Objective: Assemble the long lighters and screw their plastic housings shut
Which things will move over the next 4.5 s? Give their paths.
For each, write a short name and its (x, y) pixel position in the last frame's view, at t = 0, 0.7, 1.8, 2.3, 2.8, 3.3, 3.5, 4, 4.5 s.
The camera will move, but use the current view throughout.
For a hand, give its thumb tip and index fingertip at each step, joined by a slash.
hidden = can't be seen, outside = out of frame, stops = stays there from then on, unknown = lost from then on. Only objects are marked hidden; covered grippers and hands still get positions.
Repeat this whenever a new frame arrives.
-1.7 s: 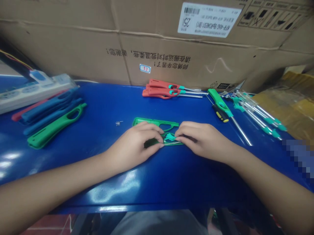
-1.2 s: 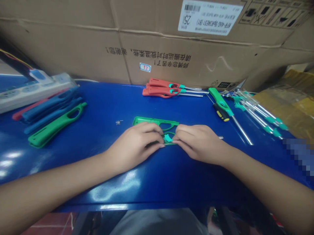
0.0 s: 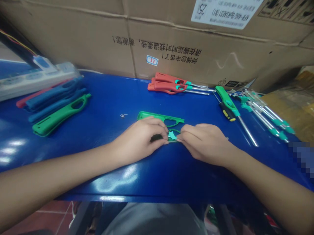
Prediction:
left hand: (168, 140)/(168, 143) (169, 140)/(168, 142) (170, 145)/(169, 142) (169, 147)/(170, 145) (167, 147)/(170, 146) (166, 149)/(171, 145) (166, 148)/(170, 145) (167, 147)/(169, 144) (161, 146)/(168, 140)
right hand: (182, 138)/(184, 142) (182, 139)/(179, 141) (180, 139)/(179, 142) (183, 140)/(182, 143) (188, 143)/(183, 143) (187, 146)/(183, 147) (187, 149)/(181, 147) (215, 105)/(210, 102) (250, 105)/(249, 97)

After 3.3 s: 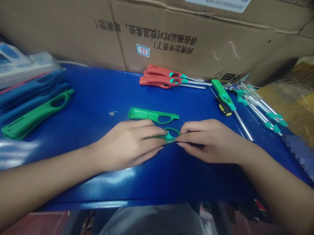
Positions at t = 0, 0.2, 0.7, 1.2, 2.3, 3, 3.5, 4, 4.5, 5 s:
clear gas cartridge: hidden hidden hidden hidden (223, 87) (151, 125) (156, 123) (152, 129) stops
left hand: (160, 148)/(165, 144) (160, 147)/(164, 144) (160, 147)/(163, 143) (153, 146)/(161, 138) (171, 134)/(176, 119) (159, 130)/(161, 132) (157, 124)/(155, 135) (160, 131)/(163, 127) (160, 133)/(163, 128) (161, 134)/(163, 129)
right hand: (182, 144)/(178, 145) (182, 147)/(176, 145) (211, 99)/(205, 97) (246, 99)/(244, 90) (220, 84)/(220, 88) (172, 142)/(168, 141) (174, 130)/(174, 133) (171, 136)/(175, 134) (171, 133)/(172, 133) (172, 130)/(173, 131)

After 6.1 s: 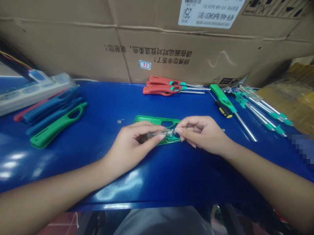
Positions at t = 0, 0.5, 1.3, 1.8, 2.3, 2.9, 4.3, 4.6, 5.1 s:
left hand: (166, 136)/(168, 131) (165, 137)/(169, 131) (165, 138)/(168, 134) (166, 139)/(172, 133) (166, 139)/(172, 134) (167, 137)/(171, 132) (166, 138)/(170, 132) (166, 138)/(170, 132) (158, 140)/(158, 137)
right hand: (173, 133)/(176, 133) (173, 131)/(176, 134) (174, 134)/(176, 134) (173, 134)/(177, 136) (172, 135)/(177, 137) (172, 131)/(174, 135) (172, 129)/(174, 134) (173, 129)/(174, 134) (178, 123)/(176, 125)

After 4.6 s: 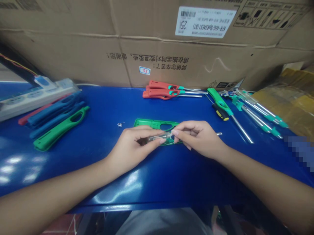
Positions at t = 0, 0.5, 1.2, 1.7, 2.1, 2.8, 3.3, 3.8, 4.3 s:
green lighter body with metal tube: (167, 142) (167, 142) (167, 142) (167, 142) (167, 142) (159, 141) (164, 141) (165, 140) (167, 139)
clear gas cartridge: (159, 136) (155, 139) (151, 141) (151, 141) (153, 141) (153, 142) hidden hidden hidden
left hand: (165, 140)/(168, 134) (157, 143)/(157, 140) (151, 144)/(155, 143) (151, 145)/(155, 144) (150, 145)/(152, 146) (152, 147)/(153, 141) (159, 152)/(166, 145) (159, 151)/(166, 145) (158, 148)/(168, 144)
right hand: (171, 132)/(172, 137) (175, 126)/(174, 128) (178, 131)/(172, 130) (172, 150)/(159, 141) (171, 154)/(158, 142) (175, 141)/(171, 139) (177, 140)/(170, 139) (182, 133)/(171, 133) (185, 132)/(179, 129)

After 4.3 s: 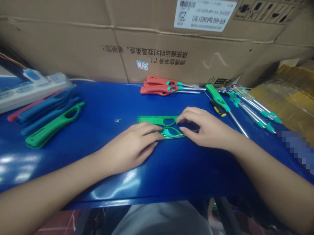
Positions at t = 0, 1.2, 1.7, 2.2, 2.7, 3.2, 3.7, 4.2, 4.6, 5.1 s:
right hand: (183, 128)/(178, 125) (191, 134)/(186, 136) (195, 136)/(189, 138) (193, 135)/(192, 141) (191, 136)/(192, 142) (182, 134)/(185, 139) (180, 136)/(183, 137) (176, 137)/(180, 139) (178, 136)/(181, 140) (179, 134)/(177, 136)

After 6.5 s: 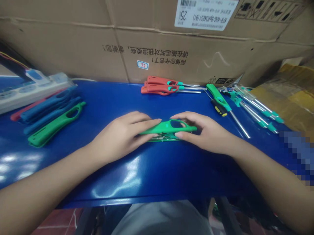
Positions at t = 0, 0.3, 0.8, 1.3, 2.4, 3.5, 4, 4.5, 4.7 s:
green housing cover half: (166, 127) (165, 131) (164, 135) (163, 134) (166, 139) (162, 129) (162, 140) (163, 131) (163, 131)
left hand: (155, 135)/(162, 122) (156, 141)/(161, 128) (153, 142)/(159, 134) (153, 140)/(157, 132) (162, 145)/(163, 140) (162, 137)/(164, 126) (164, 148)/(167, 143) (159, 140)/(162, 133) (158, 139)/(162, 132)
right hand: (176, 132)/(171, 121) (174, 137)/(171, 126) (174, 141)/(170, 131) (176, 138)/(172, 132) (169, 143)/(175, 141) (174, 138)/(168, 126) (173, 143)/(167, 142) (182, 134)/(181, 136) (177, 135)/(176, 133)

